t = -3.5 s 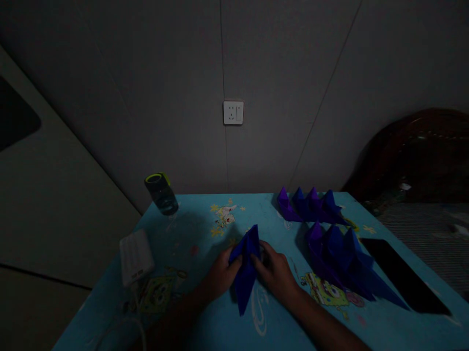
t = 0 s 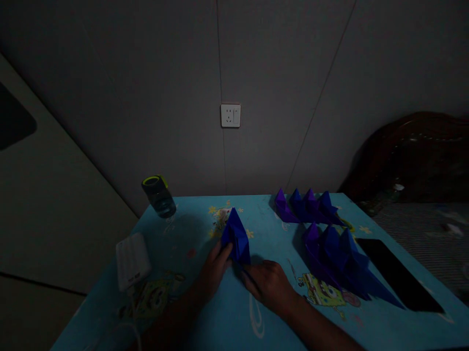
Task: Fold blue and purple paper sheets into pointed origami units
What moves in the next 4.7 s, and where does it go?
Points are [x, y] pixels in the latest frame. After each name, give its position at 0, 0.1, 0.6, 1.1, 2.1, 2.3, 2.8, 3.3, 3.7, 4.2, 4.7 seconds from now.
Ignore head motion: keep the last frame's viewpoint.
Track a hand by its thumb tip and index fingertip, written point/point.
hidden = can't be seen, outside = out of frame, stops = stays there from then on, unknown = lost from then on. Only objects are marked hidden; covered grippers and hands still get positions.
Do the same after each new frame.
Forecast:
blue origami paper: [237, 238] [239, 235] [288, 247] [292, 248] stops
left hand: [230, 247]/[232, 237] [230, 245]/[232, 234] [236, 248]/[242, 248] [244, 267]/[247, 267] [247, 289]/[240, 290] stops
right hand: [244, 273]/[241, 272] [249, 267]/[245, 265] [301, 283]/[295, 276] [284, 301]/[275, 288] [257, 292]/[254, 299] stops

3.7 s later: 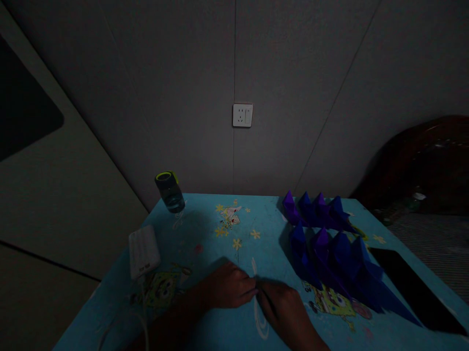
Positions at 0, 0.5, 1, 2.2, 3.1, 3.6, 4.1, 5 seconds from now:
blue origami paper: [300, 252] [300, 252] [300, 252] [298, 250] [245, 257] [242, 262] [244, 262] [250, 254]
left hand: [254, 292]/[247, 289] [254, 292]/[247, 290] [253, 291]/[246, 290] [255, 283]/[257, 275] [237, 248]/[238, 232] [239, 251]/[237, 238] [240, 252]/[241, 241] [232, 245]/[237, 239]
right hand: [264, 293]/[258, 298] [262, 291]/[258, 298] [262, 292]/[257, 298] [299, 278]/[297, 276] [249, 250]/[244, 242] [252, 256]/[244, 237] [255, 256]/[247, 238] [260, 253]/[258, 232]

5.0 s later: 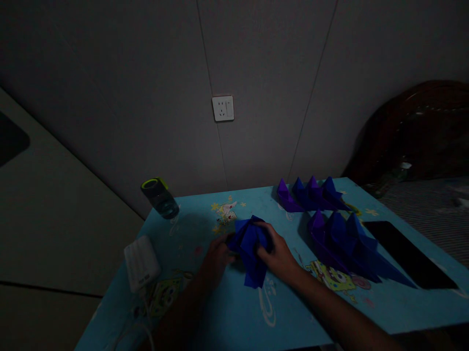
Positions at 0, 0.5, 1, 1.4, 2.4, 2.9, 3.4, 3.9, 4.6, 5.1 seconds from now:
blue origami paper: [249, 249] [243, 252] [251, 242] [261, 231] [282, 263] [266, 275] [256, 230] [250, 232] [236, 232] [236, 232]
purple origami paper boat: [285, 195] [285, 195] [285, 195] [285, 195] [285, 195] [285, 195] [285, 195] [285, 195] [283, 196] [240, 221]
left hand: [230, 243]/[234, 236] [229, 245]/[233, 235] [231, 237]/[229, 231] [207, 223]/[205, 218] [191, 230]/[210, 229] [219, 227]/[217, 220] unknown
right hand: [258, 246]/[253, 225] [262, 245]/[255, 225] [265, 225]/[264, 226] [287, 212]/[285, 212] [294, 211]/[288, 209] [276, 221]/[275, 209] [272, 225]/[268, 217] [268, 237]/[267, 225] [282, 217]/[284, 208] [263, 245]/[251, 240]

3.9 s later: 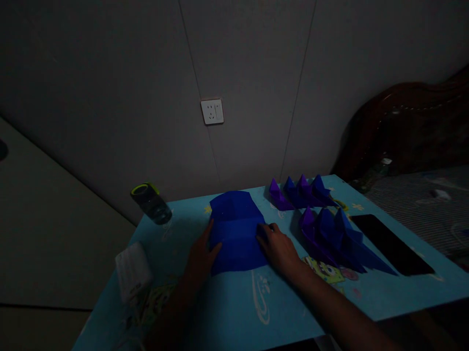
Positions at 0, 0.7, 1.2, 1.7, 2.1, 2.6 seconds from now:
blue origami paper: [237, 232] [224, 232] stops
purple origami paper boat: [276, 193] [273, 196] [228, 223] [226, 247] stops
left hand: [220, 240]/[212, 220] [235, 252]/[236, 234] [227, 239]/[225, 226] [228, 248]/[228, 237] [233, 249]/[227, 242] [228, 249]/[228, 240]
right hand: [261, 236]/[260, 225] [274, 216]/[275, 207] [255, 245]/[243, 241] [243, 252]/[237, 242] [244, 251]/[236, 239] [246, 249]/[239, 235]

